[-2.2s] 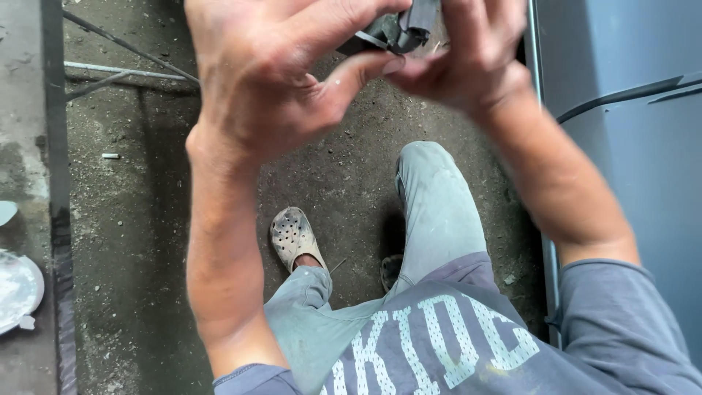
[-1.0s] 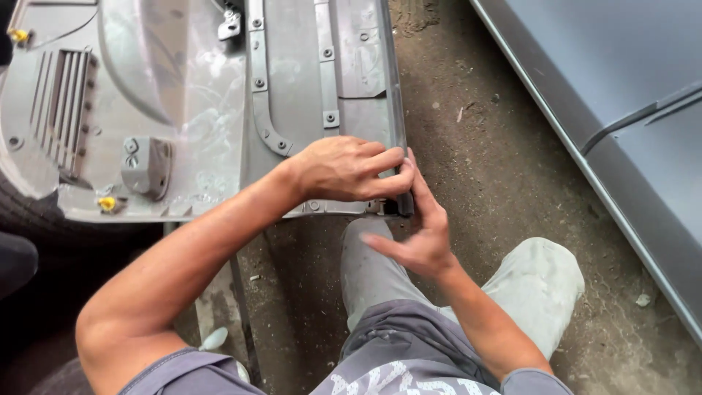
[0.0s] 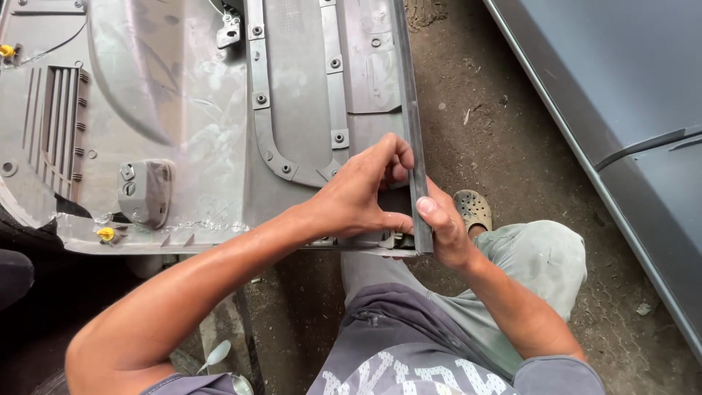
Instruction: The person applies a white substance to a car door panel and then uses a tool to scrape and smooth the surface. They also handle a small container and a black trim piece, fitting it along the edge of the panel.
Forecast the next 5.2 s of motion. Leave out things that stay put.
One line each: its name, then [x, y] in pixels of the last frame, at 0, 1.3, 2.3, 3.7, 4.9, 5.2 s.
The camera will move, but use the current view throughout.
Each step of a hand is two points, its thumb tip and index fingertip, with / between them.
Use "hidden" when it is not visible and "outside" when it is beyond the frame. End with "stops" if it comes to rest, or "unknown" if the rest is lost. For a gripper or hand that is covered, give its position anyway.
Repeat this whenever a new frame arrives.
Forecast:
gray car door panel with black edge trim: [225, 110] [228, 91] [225, 42] [219, 63] [226, 75] [227, 85]
left hand: [412, 225]/[404, 172] [417, 239]/[441, 211] [416, 233]/[442, 205] [413, 232]/[429, 168] [415, 233]/[420, 194] [415, 230]/[420, 193]
right hand: [426, 202]/[394, 178] [420, 219]/[398, 201] [448, 201]/[397, 189] [429, 195]/[397, 175] [427, 199]/[401, 197] [427, 201]/[403, 198]

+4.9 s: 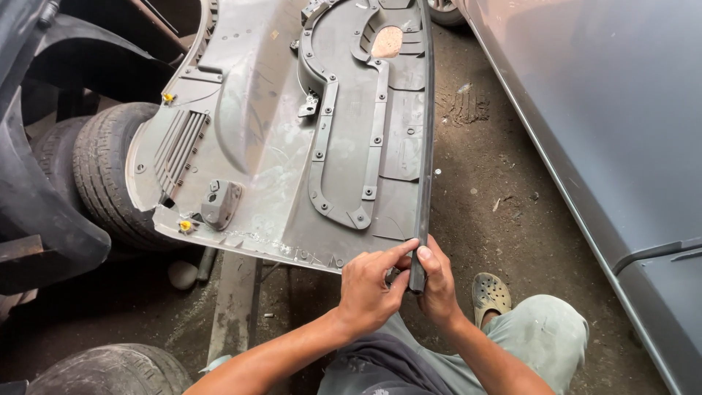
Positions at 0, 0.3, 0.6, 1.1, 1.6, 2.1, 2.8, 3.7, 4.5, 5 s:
gray car door panel with black edge trim: [296, 132] [295, 138] [294, 146] [290, 155] [290, 144] [294, 140] [277, 164] [268, 165] [311, 186] [345, 200]
left hand: [408, 273]/[416, 240] [409, 272]/[417, 240] [409, 272]/[417, 245] [407, 273]/[417, 248] [405, 270]/[415, 241] [407, 267]/[426, 241] [402, 299]/[405, 237] [405, 279]/[401, 284] [391, 270]/[386, 262] [328, 352]/[326, 350]
right hand: [425, 250]/[406, 247] [425, 251]/[407, 248] [427, 253]/[409, 253] [426, 255]/[409, 256] [426, 254]/[409, 254] [441, 257]/[424, 253] [444, 252]/[409, 260] [423, 256]/[408, 257] [450, 251]/[432, 254] [460, 258]/[438, 247]

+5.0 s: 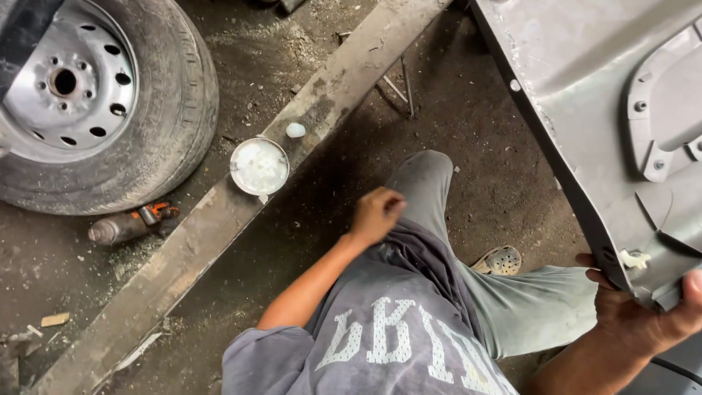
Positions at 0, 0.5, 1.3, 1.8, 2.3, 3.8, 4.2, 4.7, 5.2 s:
gray car door panel with black edge trim: [614, 99] [627, 120] [574, 134] [586, 134] [577, 36] outside outside outside outside
left hand: [403, 204]/[401, 201] [375, 194]/[373, 193] [424, 126]/[423, 123] [347, 110]/[343, 113] [519, 232]/[553, 234] [669, 275]/outside [675, 284]/outside [679, 284]/outside [685, 276]/outside
right hand: [690, 286]/[646, 243] outside/[652, 236] [647, 273]/[614, 250] [607, 277]/[581, 255] [687, 274]/[638, 237] [699, 262]/[667, 227] outside/[673, 233] [701, 264]/[666, 227] [699, 260]/[669, 229]

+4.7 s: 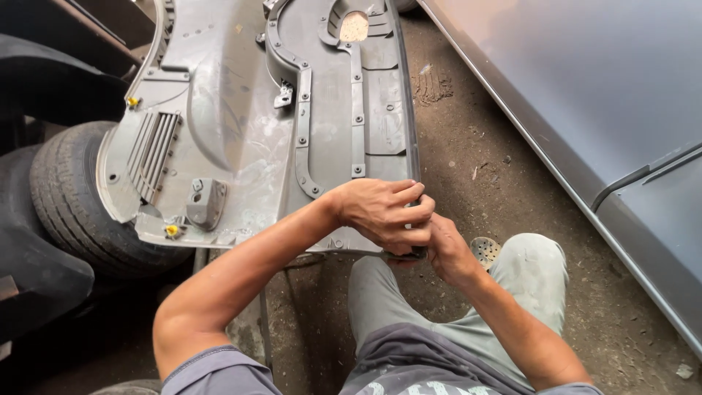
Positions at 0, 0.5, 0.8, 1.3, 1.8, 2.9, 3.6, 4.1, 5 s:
gray car door panel with black edge trim: [274, 123] [281, 116] [283, 114] [280, 131] [273, 148] [283, 130] [278, 134] stops
left hand: [414, 247]/[420, 224] [413, 240]/[414, 205] [415, 237]/[414, 198] [394, 245]/[405, 234] [399, 253]/[396, 248] [416, 253]/[422, 226] [408, 255]/[420, 226] [413, 253]/[419, 218] [414, 257]/[409, 217]
right hand: [423, 219]/[400, 217] [417, 220]/[400, 217] [421, 230]/[400, 208] [423, 233]/[402, 214] [427, 233]/[409, 219] [424, 232]/[405, 223] [417, 236]/[403, 228] stops

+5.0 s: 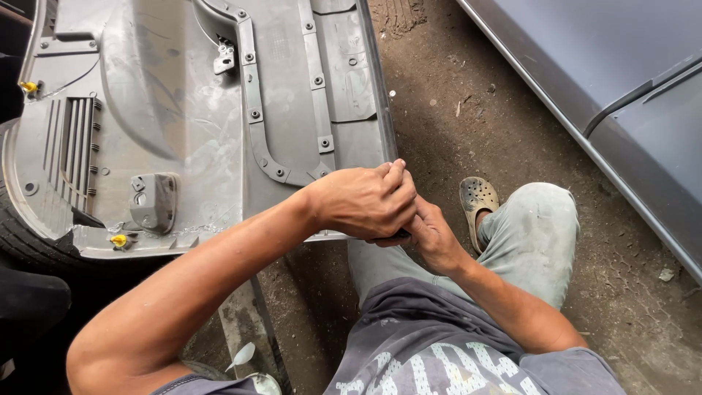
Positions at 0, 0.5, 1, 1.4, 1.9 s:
gray car door panel with black edge trim: [217, 115] [218, 114] [218, 116] [220, 123] [216, 137]
left hand: [407, 235]/[397, 191] [404, 230]/[392, 193] [404, 234]/[396, 196] [385, 222]/[379, 213] [369, 215]/[367, 209]
right hand: [409, 213]/[385, 196] [408, 212]/[387, 193] [405, 210]/[385, 194] [406, 207]/[388, 182] [406, 214]/[386, 194]

